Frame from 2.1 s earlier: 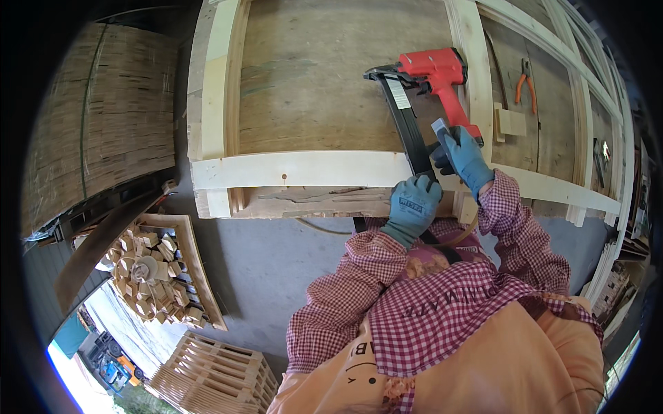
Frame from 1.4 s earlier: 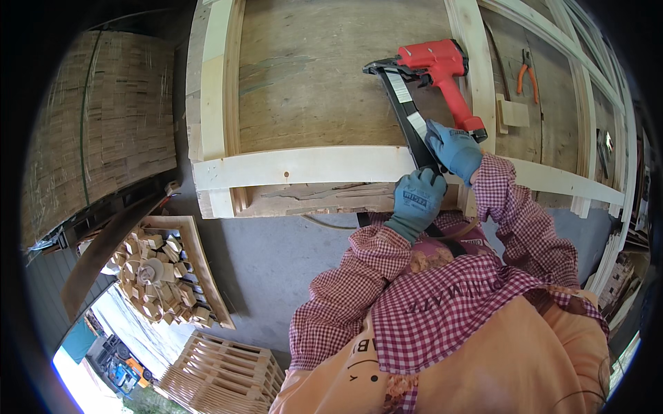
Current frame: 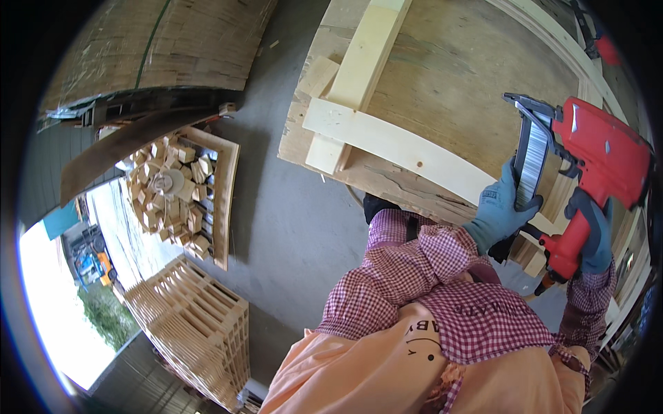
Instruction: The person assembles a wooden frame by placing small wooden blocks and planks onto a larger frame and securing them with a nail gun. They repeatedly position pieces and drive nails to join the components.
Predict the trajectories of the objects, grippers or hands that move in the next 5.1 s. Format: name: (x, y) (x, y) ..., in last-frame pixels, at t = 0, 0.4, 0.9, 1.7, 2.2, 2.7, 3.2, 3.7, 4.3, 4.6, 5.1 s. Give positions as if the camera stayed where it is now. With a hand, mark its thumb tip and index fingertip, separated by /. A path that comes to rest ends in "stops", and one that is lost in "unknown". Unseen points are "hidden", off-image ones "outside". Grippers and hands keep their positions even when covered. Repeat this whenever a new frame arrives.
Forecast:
red pneumatic nail gun: (582, 168) (440, 145) (403, 138) (462, 256) (447, 321) (460, 343) (479, 379) (505, 380) (539, 377) (560, 374) (600, 341)
left hand: (536, 203)/(511, 159) (340, 142)/(323, 122) (330, 134)/(326, 118) (325, 137)/(319, 119) (308, 133)/(300, 114) (479, 252)/(494, 235) (554, 299)/(568, 293) (567, 306)/(577, 298) (583, 315)/(591, 309) (600, 315)/(607, 310) (601, 316)/(606, 311)
right hand: (581, 204)/(579, 195) (441, 179)/(439, 183) (400, 174)/(401, 192) (444, 263)/(449, 255) (429, 322)/(436, 317) (445, 346)/(448, 343) (482, 366)/(483, 364) (502, 377)/(502, 374) (544, 368)/(544, 366) (564, 365)/(564, 363) (598, 343)/(602, 340)

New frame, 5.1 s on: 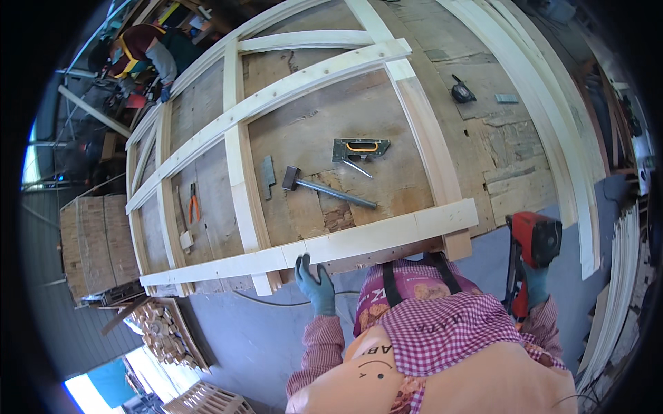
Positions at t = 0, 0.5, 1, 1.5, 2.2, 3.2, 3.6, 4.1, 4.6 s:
red pneumatic nail gun: (529, 252) (513, 181) (528, 161) (531, 153) (531, 174) hidden hidden hidden hidden
left hand: (323, 267)/(309, 257) (359, 321)/(344, 317) (346, 335)/(332, 333) (342, 349)/(333, 349) (357, 338)/(345, 335) (295, 384)/(295, 384) (244, 371)/(245, 370) (164, 320)/(159, 320) (150, 268)/(147, 266)
right hand: (523, 260)/(535, 245) (511, 185)/(512, 178) (527, 170)/(530, 164) (533, 174)/(539, 169) (530, 169)/(540, 167) (235, 256)/(228, 246) (201, 264)/(196, 257) (189, 277)/(186, 270) (177, 290)/(174, 281)

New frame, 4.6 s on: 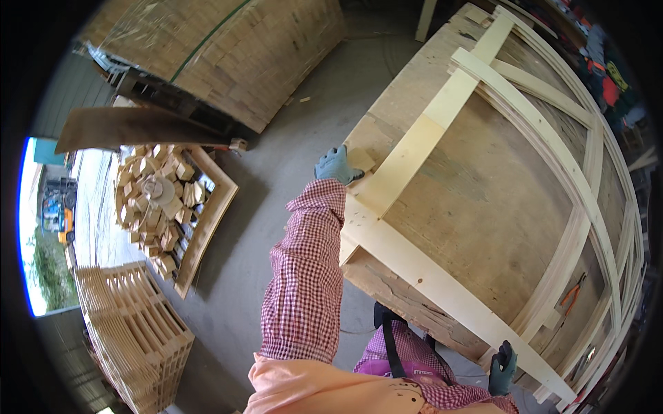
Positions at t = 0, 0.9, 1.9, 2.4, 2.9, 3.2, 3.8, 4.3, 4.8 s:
stepped wooden spacer block: (357, 161) outside outside outside (589, 398) (605, 370) (616, 332) stops
left hand: (360, 173)/(341, 148) outside outside (561, 413)/(569, 411) (583, 389)/(593, 380) (603, 358)/(613, 348) (609, 322)/(618, 308) stops
right hand: (496, 359)/(507, 344) outside outside outside (585, 401)/(585, 396) (603, 372)/(603, 367) (615, 334)/(613, 328) stops

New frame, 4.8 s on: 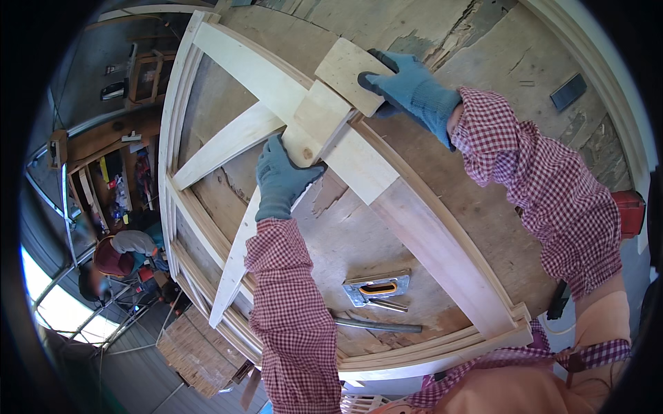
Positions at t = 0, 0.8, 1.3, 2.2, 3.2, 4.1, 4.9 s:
red pneumatic nail gun: (626, 219) (626, 219) (626, 219) (611, 234) (332, 108) (307, 155) (569, 343)
stepped wooden spacer block: (353, 77) (355, 76) (359, 68) (404, 40) stops
left hand: (321, 166)/(286, 138) (323, 164)/(288, 134) (323, 163)/(288, 132) (329, 155)/(294, 126) (332, 151)/(296, 123) (332, 151)/(297, 123) (382, 307)/(337, 301)
right hand: (360, 77)/(361, 66) (361, 77)/(366, 58) (373, 59)/(377, 45) (614, 247)/(623, 226) (437, 130)/(444, 142) (368, 170)/(393, 177) (566, 353)/(567, 351)

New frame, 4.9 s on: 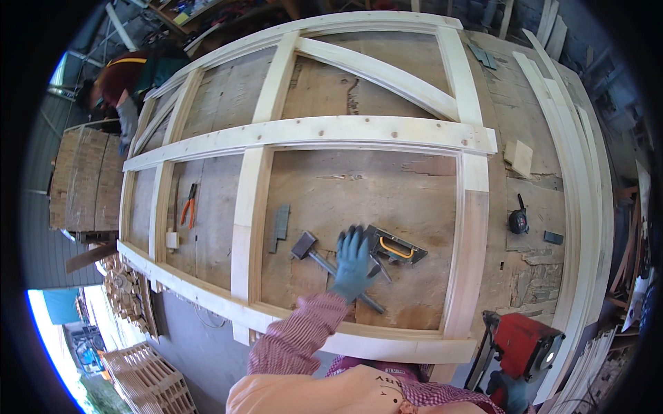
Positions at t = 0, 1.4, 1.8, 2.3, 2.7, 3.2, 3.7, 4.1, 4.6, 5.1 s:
red pneumatic nail gun: (515, 352) (299, 397) (264, 404) (236, 412) (192, 352) (169, 318) (148, 304) (146, 303) (146, 306) (143, 301)
left hand: (380, 267)/(363, 231) (216, 334)/(201, 329) (190, 321)/(177, 315) (166, 293)/(169, 293) (170, 275)/(175, 275) (174, 279)/(178, 278) (173, 281)/(177, 281) (176, 279)/(181, 280) (171, 280)/(175, 280) (169, 280)/(173, 280)
right hand: (498, 375)/(498, 374) (316, 378)/(325, 369) (277, 381)/(286, 374) (240, 384)/(249, 379) (200, 358)/(210, 355) (175, 332)/(184, 328) (157, 316)/(163, 312) (157, 316)/(161, 309) (155, 317)/(159, 309) (151, 314)/(156, 304)

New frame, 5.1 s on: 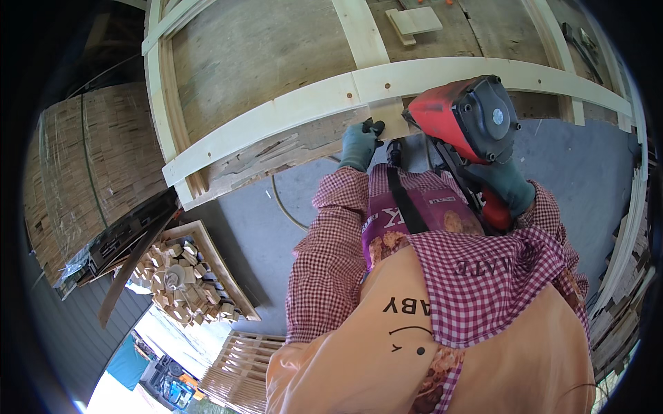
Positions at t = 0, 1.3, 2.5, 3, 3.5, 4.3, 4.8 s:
red pneumatic nail gun: (466, 135) (448, 124) (437, 148) (433, 150) (437, 146) (459, 85) (458, 93)
left hand: (380, 125)/(380, 126) (382, 133)/(377, 128) (344, 120)/(331, 83) (342, 128)/(327, 80) (343, 127)/(326, 82) (344, 118)/(333, 82) (346, 119)/(336, 81)
right hand: (463, 171)/(461, 141) (457, 160)/(454, 147) (444, 176)/(441, 161) (439, 179)/(438, 160) (443, 175)/(439, 159) (466, 121)/(466, 126) (463, 123)/(469, 138)

